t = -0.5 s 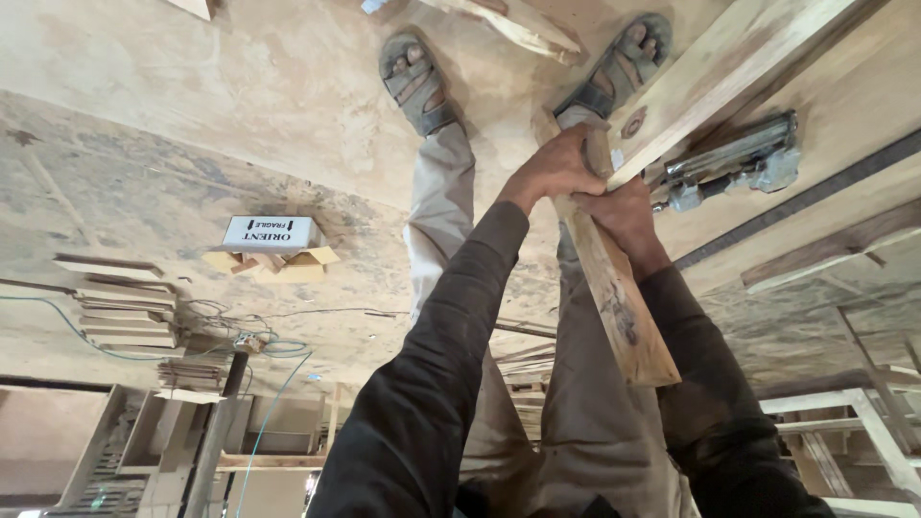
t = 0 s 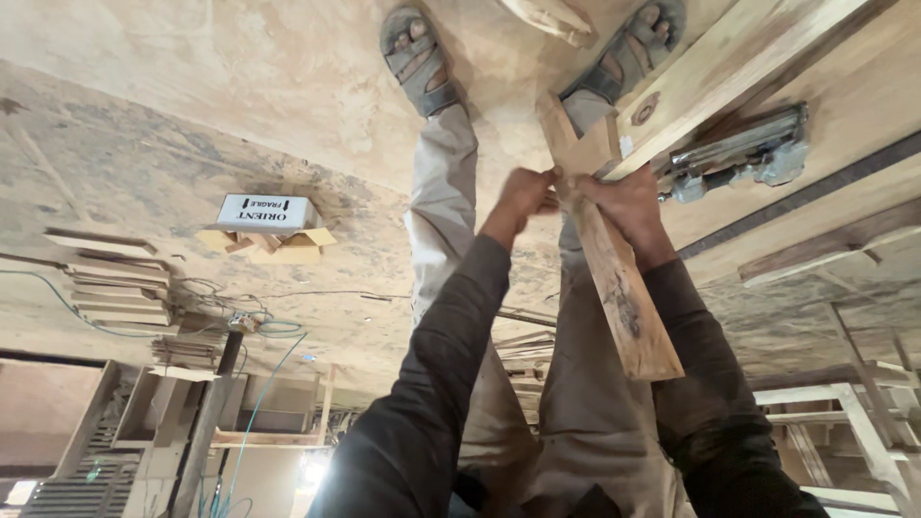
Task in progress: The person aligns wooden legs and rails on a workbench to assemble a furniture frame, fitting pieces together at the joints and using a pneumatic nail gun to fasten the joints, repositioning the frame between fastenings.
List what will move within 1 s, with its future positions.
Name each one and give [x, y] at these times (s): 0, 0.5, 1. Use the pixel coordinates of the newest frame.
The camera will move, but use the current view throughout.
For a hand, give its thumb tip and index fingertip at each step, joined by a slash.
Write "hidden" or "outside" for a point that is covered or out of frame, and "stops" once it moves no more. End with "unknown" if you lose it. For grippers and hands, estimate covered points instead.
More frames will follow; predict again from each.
left hand: [566, 157]/[560, 176] [570, 160]/[561, 162] [573, 197]/[572, 152]

